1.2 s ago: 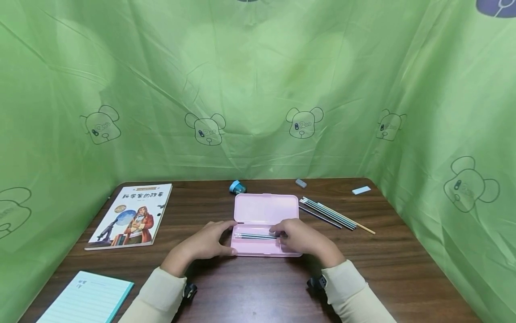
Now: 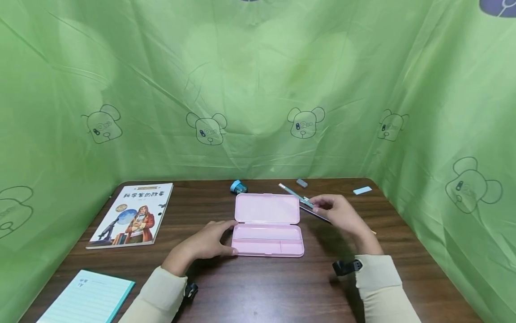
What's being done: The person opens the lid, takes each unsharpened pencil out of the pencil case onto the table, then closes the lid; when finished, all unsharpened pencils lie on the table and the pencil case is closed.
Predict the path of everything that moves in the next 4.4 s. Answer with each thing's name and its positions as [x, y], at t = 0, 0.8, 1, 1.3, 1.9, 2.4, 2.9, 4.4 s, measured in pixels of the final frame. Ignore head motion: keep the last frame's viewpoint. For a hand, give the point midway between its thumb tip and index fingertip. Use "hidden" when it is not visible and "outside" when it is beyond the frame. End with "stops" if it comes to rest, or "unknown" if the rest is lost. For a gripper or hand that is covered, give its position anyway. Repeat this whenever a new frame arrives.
striped unsharpened pencil: [299, 197] [323, 208] [323, 210] [324, 210] [324, 209] hidden hidden hidden
right hand: [310, 208] [330, 218] [331, 220] [331, 220] [325, 215] [281, 235] [281, 241] [326, 207]

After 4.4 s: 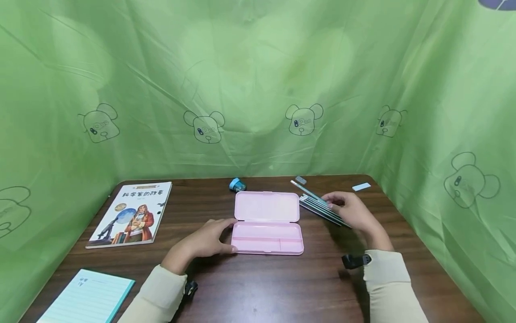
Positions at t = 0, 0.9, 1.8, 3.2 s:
pink pencil case: [268, 223] [268, 223] [268, 223] [267, 240]
striped unsharpened pencil: [312, 195] [323, 206] hidden hidden
left hand: [236, 238] [236, 238] [236, 237] [267, 229]
right hand: [325, 204] [331, 216] [301, 205] [270, 222]

